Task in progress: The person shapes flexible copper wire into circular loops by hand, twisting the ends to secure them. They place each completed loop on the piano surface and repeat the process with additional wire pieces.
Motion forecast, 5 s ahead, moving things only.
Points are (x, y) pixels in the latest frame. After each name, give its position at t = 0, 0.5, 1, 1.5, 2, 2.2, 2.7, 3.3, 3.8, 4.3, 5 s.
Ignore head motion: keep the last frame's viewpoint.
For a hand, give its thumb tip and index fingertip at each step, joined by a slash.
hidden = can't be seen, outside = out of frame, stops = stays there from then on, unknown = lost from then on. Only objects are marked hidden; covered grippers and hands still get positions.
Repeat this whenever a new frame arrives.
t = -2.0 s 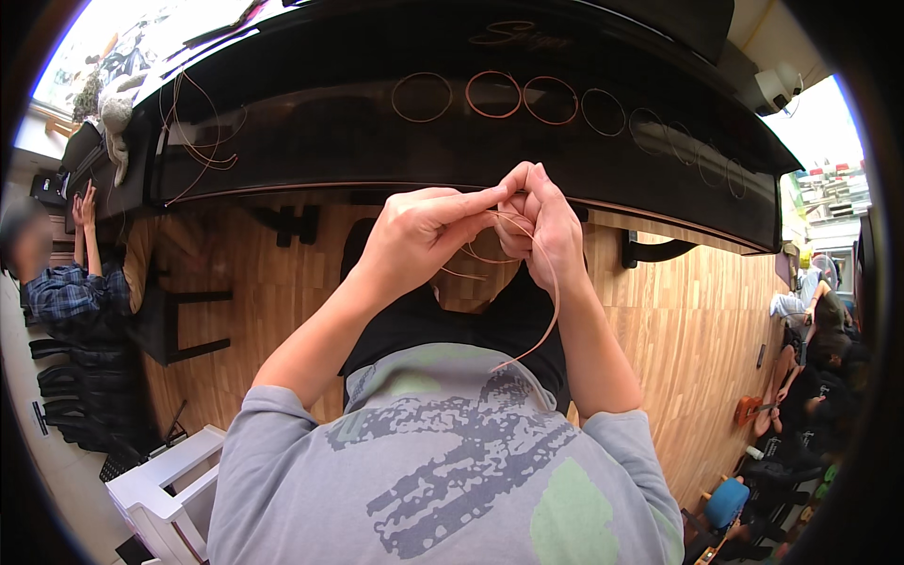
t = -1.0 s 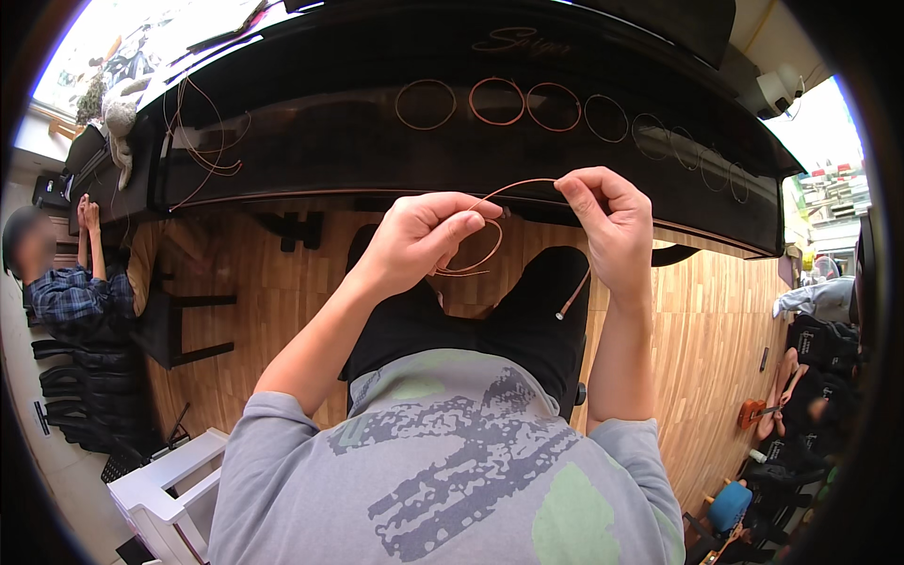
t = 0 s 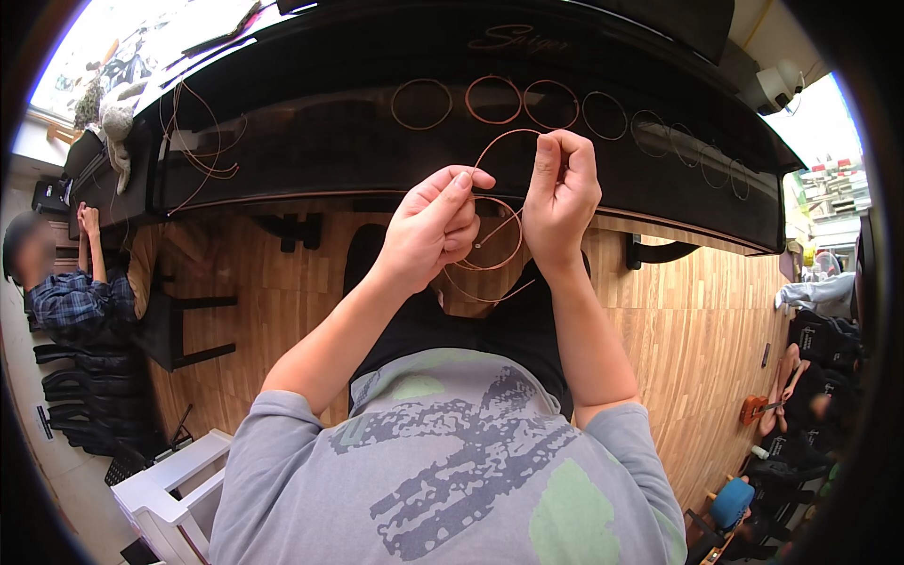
copper wire coil: (489, 232) (470, 204) (457, 187) (443, 180) (438, 197) (470, 231) (477, 240) (488, 239) (482, 224) (488, 226) (472, 210)
left hand: (462, 175)/(489, 183) (432, 158)/(458, 160) (413, 148)/(437, 145) (392, 146)/(415, 139) (415, 157)/(436, 152) (468, 187)/(486, 184) (468, 181)/(482, 194) (459, 189)/(473, 216) (451, 179)/(465, 209) (459, 190)/(472, 212) (455, 176)/(459, 187)
right hand: (543, 138)/(543, 145) (503, 184)/(495, 211) (482, 214)/(487, 202) (489, 226)/(493, 229) (552, 230)/(549, 222) (515, 227)/(509, 179) (495, 215)/(491, 218) (504, 210)/(498, 206) (503, 207)/(507, 197) (511, 197)/(500, 195) (525, 214)/(517, 191)

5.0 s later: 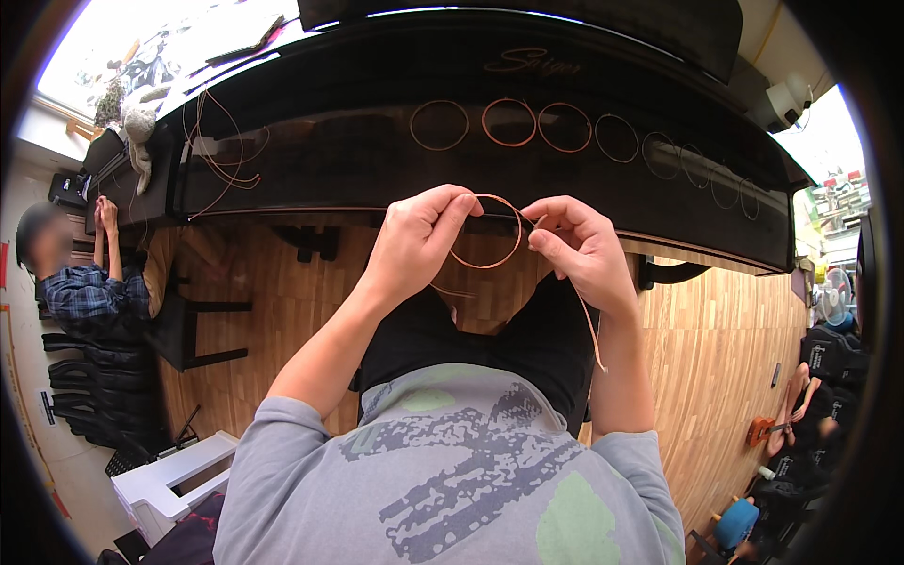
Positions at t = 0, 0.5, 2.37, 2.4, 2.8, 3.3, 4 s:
copper wire coil: (484, 230) (481, 220) (458, 186) (460, 186) (474, 186) (488, 194) (472, 183)
left hand: (469, 197)/(473, 208) (458, 186)/(470, 203) (425, 165)/(438, 163) (428, 166)/(440, 164) (446, 172)/(465, 179) (458, 181)/(466, 178) (440, 170)/(444, 161)
right hand: (535, 236)/(528, 213) (548, 277)/(536, 270) (557, 230)/(550, 212) (566, 227)/(560, 210) (562, 184)/(556, 172) (498, 232)/(492, 216) (469, 254)/(479, 219)

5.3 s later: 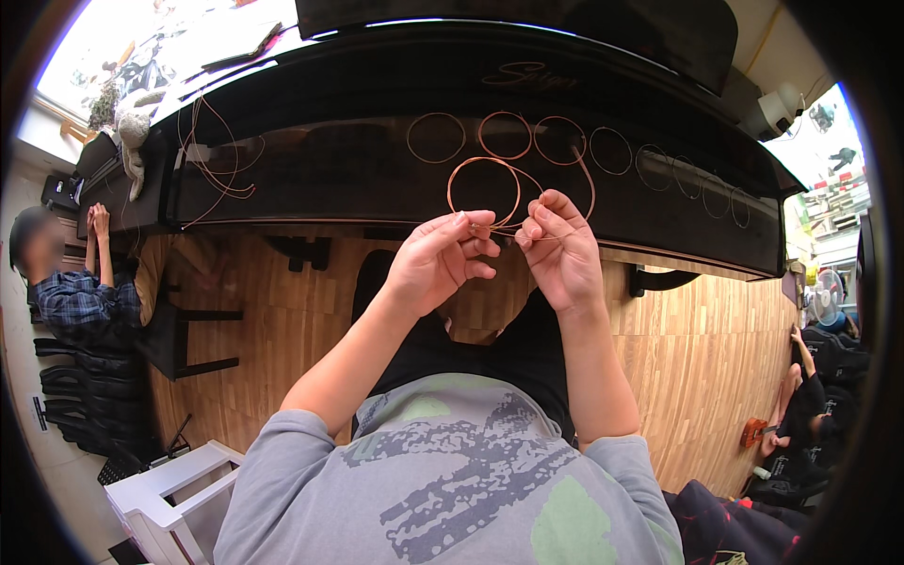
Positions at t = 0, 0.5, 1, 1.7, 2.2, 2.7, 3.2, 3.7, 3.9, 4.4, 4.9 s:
copper wire coil: (484, 194) (485, 199) (482, 218) (472, 251) (468, 260) (468, 256) (476, 258) (483, 254) (487, 253) stops
left hand: (460, 216)/(491, 214) (474, 227)/(493, 224) (491, 249)/(487, 238) (456, 222)/(480, 222) (477, 230)/(493, 233) (480, 229)/(487, 229) (488, 228)/(499, 231) (479, 243)/(481, 245) (481, 253)/(481, 263) (479, 259)/(501, 266) (464, 257)/(479, 259)
right hand: (545, 207)/(544, 195) (517, 221)/(513, 211) (498, 231)/(489, 226) (505, 251)/(496, 248) (503, 255)/(497, 245) (505, 264)/(498, 250) (506, 257)/(492, 255) (508, 252)/(486, 252) (512, 248)/(491, 248) (514, 247)/(498, 238) (521, 246)/(507, 237)

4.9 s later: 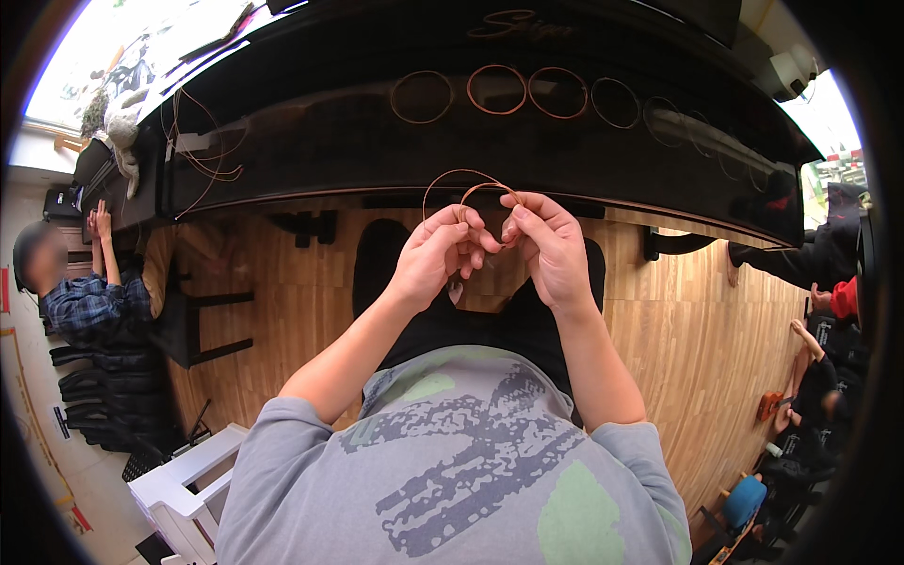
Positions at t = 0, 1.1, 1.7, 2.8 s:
copper wire coil: (489, 213) (515, 220) (500, 217) (511, 204)
left hand: (460, 223)/(476, 224) (461, 238)/(461, 197) (478, 217)/(473, 185) (453, 224)/(466, 225)
right hand: (521, 208)/(505, 198) (541, 205)/(534, 184) (529, 213)/(514, 192) (548, 195)/(532, 182)

